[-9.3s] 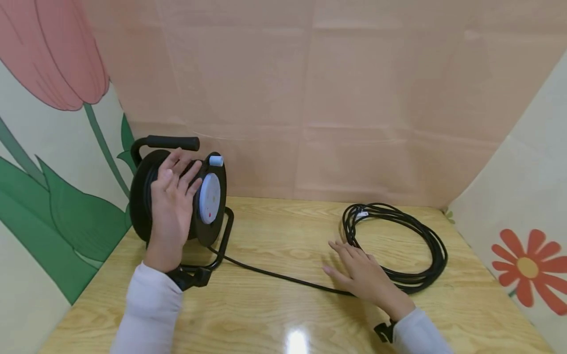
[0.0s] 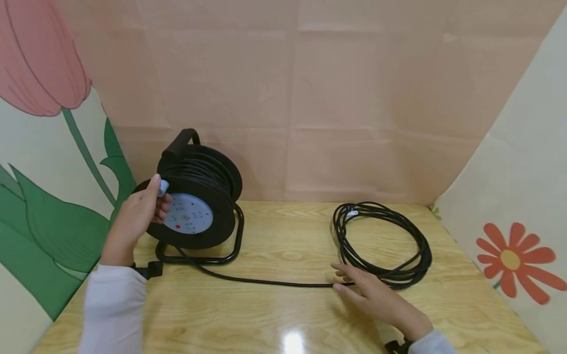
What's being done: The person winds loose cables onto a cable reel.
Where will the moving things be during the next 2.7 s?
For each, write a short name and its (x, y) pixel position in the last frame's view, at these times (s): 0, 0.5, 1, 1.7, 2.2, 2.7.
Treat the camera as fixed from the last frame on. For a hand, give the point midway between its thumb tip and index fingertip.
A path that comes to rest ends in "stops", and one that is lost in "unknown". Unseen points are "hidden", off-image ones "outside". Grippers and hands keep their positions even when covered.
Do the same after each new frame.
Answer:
right hand: (348, 275) (338, 281) (341, 281) (358, 254) (387, 252) (402, 242)

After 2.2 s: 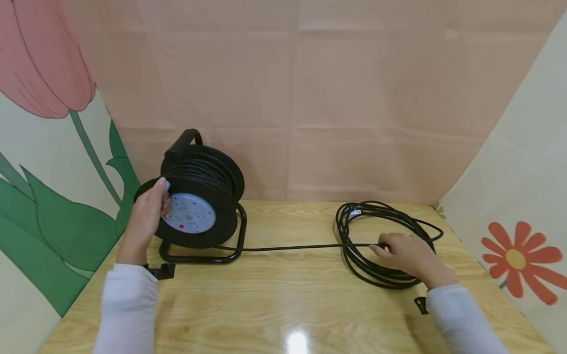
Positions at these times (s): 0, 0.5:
right hand: (389, 251) (405, 241)

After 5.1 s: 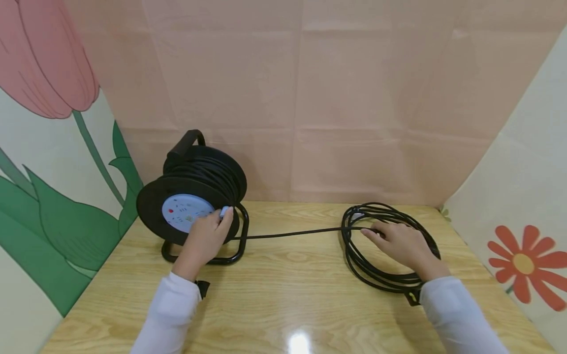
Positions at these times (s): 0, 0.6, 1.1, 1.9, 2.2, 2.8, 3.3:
left hand: (243, 219) (248, 230) (250, 231) (243, 244) (239, 247) (237, 242) (233, 243)
right hand: (381, 234) (370, 236) (364, 237) (354, 239) (360, 246) (398, 248) (407, 219)

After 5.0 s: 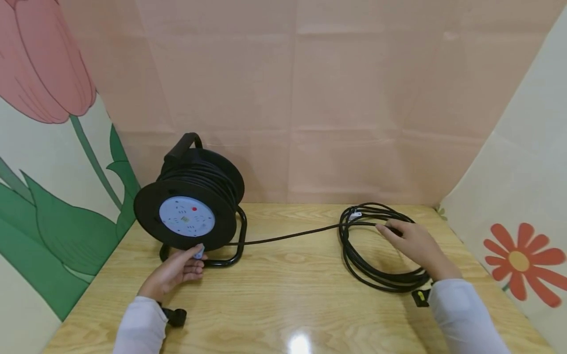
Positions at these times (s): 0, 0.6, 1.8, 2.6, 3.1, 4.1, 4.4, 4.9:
left hand: (220, 252) (211, 251) (192, 246) (180, 242) (175, 239) (163, 229) (159, 223) (156, 217)
right hand: (397, 233) (393, 236) (384, 242) (376, 247) (376, 248) (374, 246) (373, 245) (369, 245)

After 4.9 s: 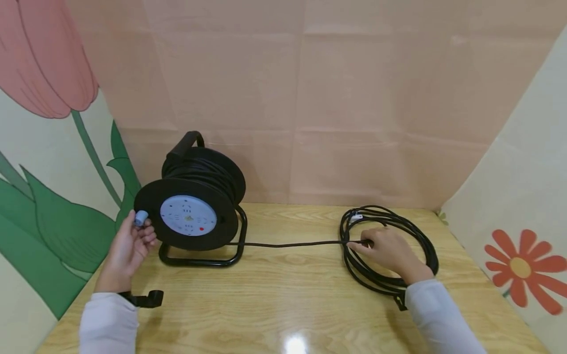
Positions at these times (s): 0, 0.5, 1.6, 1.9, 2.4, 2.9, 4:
left hand: (156, 216) (156, 211) (160, 200) (162, 199) (167, 197) (172, 195) (187, 191)
right hand: (370, 248) (369, 244) (364, 238) (362, 238) (357, 237) (354, 233) (348, 228)

